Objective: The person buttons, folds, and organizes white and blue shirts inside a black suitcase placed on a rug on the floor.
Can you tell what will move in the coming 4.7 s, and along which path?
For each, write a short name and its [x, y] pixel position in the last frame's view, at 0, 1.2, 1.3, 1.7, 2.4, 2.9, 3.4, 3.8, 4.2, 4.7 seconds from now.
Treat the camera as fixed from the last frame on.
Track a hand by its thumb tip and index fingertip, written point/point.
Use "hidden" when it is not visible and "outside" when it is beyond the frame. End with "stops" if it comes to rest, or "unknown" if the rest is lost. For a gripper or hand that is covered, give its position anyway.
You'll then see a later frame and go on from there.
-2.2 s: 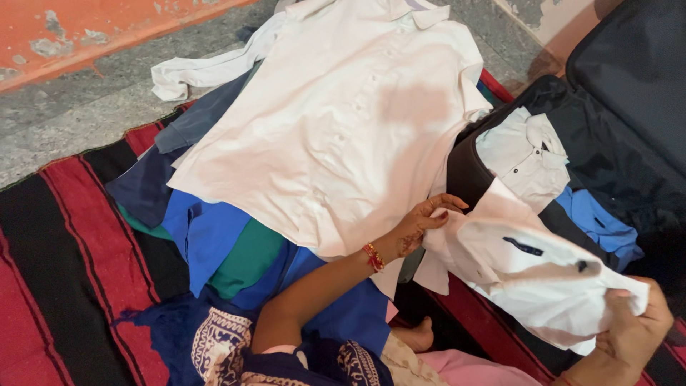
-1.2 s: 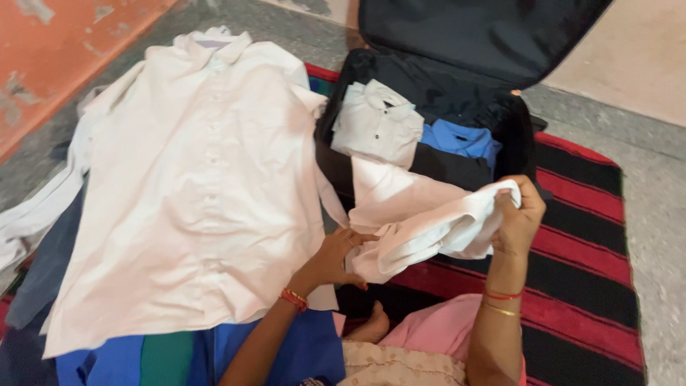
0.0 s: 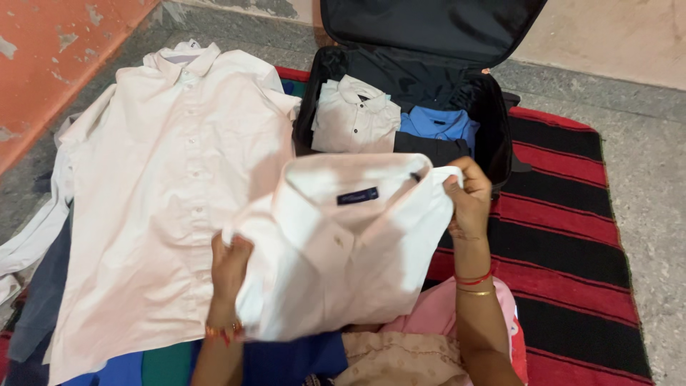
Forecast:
white long-sleeved shirt with navy collar label: [341, 255] [356, 241] [334, 239] [303, 241] [340, 145] [322, 165] [321, 166] [328, 172] [320, 223] [324, 216]
left hand: [272, 232]/[281, 220] [195, 207]/[208, 186] [164, 198]/[177, 189] [60, 170]/[17, 164] [238, 68]/[197, 26] [240, 217]/[233, 212] [271, 254]/[265, 234] [243, 217]/[240, 201] [177, 227]/[187, 217] [237, 240]/[212, 223]
right hand: [447, 174]/[445, 176] [515, 191]/[519, 188] [497, 216]/[501, 203] [511, 190]/[508, 184] [432, 68]/[443, 27] [413, 172]/[410, 161] [393, 223]/[401, 209] [389, 223]/[389, 210] [479, 205]/[452, 188] [397, 215]/[398, 205]

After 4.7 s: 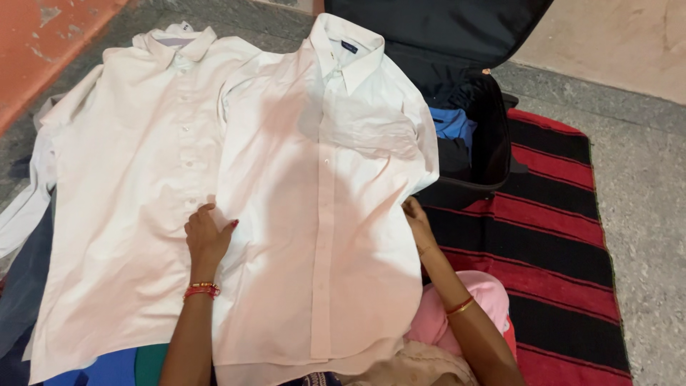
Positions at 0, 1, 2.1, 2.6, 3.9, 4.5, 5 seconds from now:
white long-sleeved shirt with navy collar label: [324, 206] [311, 197] [313, 199] [319, 201] [332, 194] [331, 199] [328, 193]
left hand: [234, 225]/[209, 207] [309, 252]/[311, 222] [290, 244]/[288, 239] [296, 248]/[302, 248] [272, 217]/[277, 207] [270, 206]/[270, 188] [157, 213]/[139, 201]
right hand: [397, 208]/[398, 198] [410, 193]/[409, 192] [401, 243]/[401, 234] [426, 248]/[435, 244] [342, 249]/[333, 224] [346, 254]/[330, 234] [345, 251]/[333, 236]

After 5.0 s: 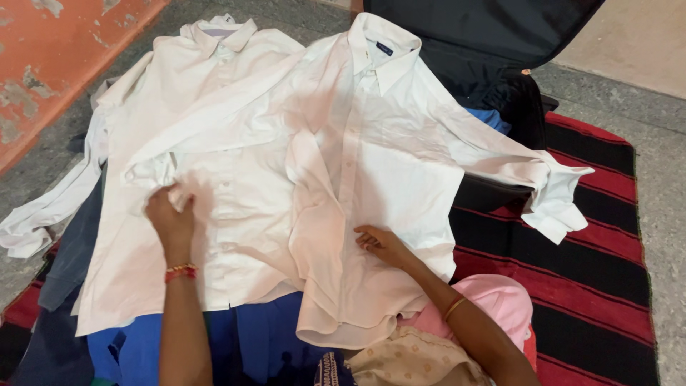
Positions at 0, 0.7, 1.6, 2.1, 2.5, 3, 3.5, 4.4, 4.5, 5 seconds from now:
white long-sleeved shirt with navy collar label: [354, 188] [353, 190] [332, 191] [329, 189] [329, 189] [329, 189] [329, 189] [329, 199] stops
left hand: [192, 197]/[177, 185] [326, 296]/[331, 258] [216, 275]/[228, 262] [456, 360]/[463, 355] outside unknown
right hand: [367, 246]/[355, 231] [367, 252]/[354, 239] [366, 259]/[354, 253] [365, 257]/[356, 251] [366, 238]/[360, 232] [367, 239]/[362, 234] [373, 238]/[369, 231] [445, 208]/[455, 204] [449, 206]/[451, 206] [453, 204]/[447, 205]

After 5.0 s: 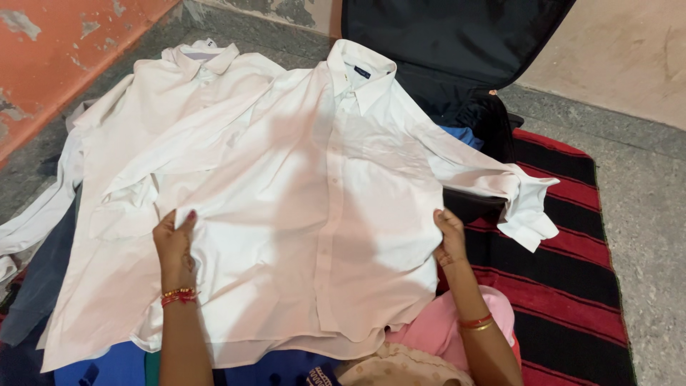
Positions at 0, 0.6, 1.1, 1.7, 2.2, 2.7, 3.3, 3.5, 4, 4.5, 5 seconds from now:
white long-sleeved shirt with navy collar label: [319, 209] [318, 223] [331, 232] [336, 221] [332, 219] [326, 229] [318, 236] [312, 250] [320, 260] [317, 263] [304, 265]
left hand: [195, 214]/[188, 207] [80, 249]/[102, 259] [222, 232]/[216, 229] [234, 159]/[239, 148] [174, 138]/[171, 131] [105, 209]/[96, 204] [29, 237]/[21, 245] [54, 245]/[42, 240] [212, 226]/[209, 218] [219, 238]/[210, 227] [199, 226]/[182, 218]
right hand: [435, 211]/[429, 212] [466, 240]/[468, 234] [446, 225]/[449, 215] [420, 187]/[424, 177] [429, 194]/[422, 178] [439, 196]/[437, 181] [467, 216]/[468, 204] [438, 246]/[427, 235] [394, 201]/[393, 190] [370, 160]/[368, 141] [388, 156]/[388, 153]

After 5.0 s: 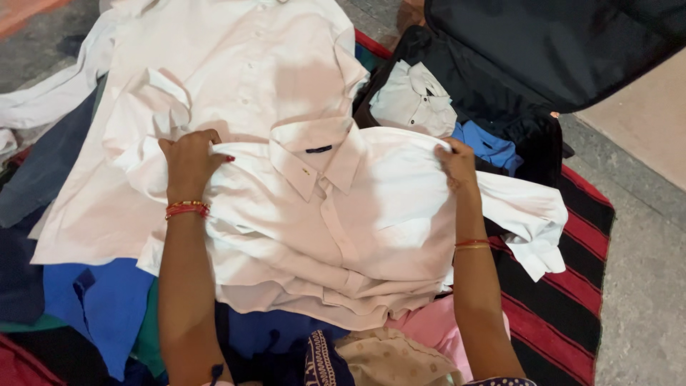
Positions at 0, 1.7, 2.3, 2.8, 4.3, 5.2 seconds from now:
white long-sleeved shirt with navy collar label: [327, 231] [221, 201] [259, 90] [264, 123] [236, 142] [227, 158]
right hand: [435, 148]/[435, 145] [405, 101]/[405, 85] outside [335, 134]/[324, 120] [351, 220]/[339, 207] [305, 319]/[285, 303]

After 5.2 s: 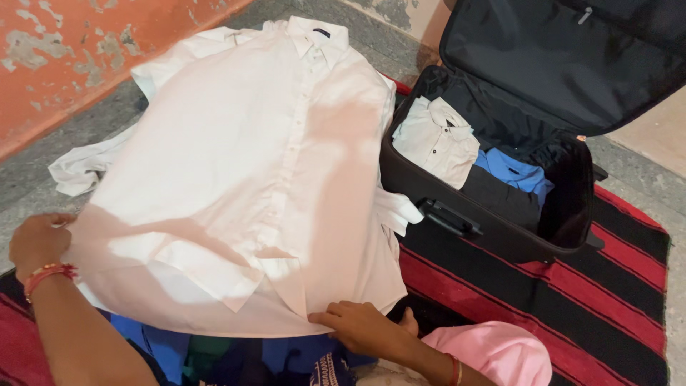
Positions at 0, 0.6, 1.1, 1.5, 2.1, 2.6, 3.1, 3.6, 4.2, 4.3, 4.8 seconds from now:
white long-sleeved shirt with navy collar label: [263, 188] [271, 187] [272, 188] [267, 189] [272, 185] [267, 183] [270, 183] [272, 176] stops
left hand: [63, 231]/[72, 214] [315, 229]/[322, 207] [339, 243]/[337, 210] [336, 251]/[335, 217] [325, 243]/[344, 228] [323, 243]/[348, 233] [321, 244]/[340, 239] [336, 245]/[351, 227] [359, 243]/[369, 226] [358, 243]/[368, 226] [352, 239]/[378, 228]
right hand: [333, 335]/[313, 319] [382, 257]/[384, 237] [417, 246]/[419, 235] [417, 280]/[406, 274] [383, 278]/[376, 263] [394, 266]/[389, 246] [419, 250]/[407, 243] [398, 260]/[391, 247] [413, 250]/[409, 233] [445, 230]/[449, 209] [458, 229]/[479, 197]

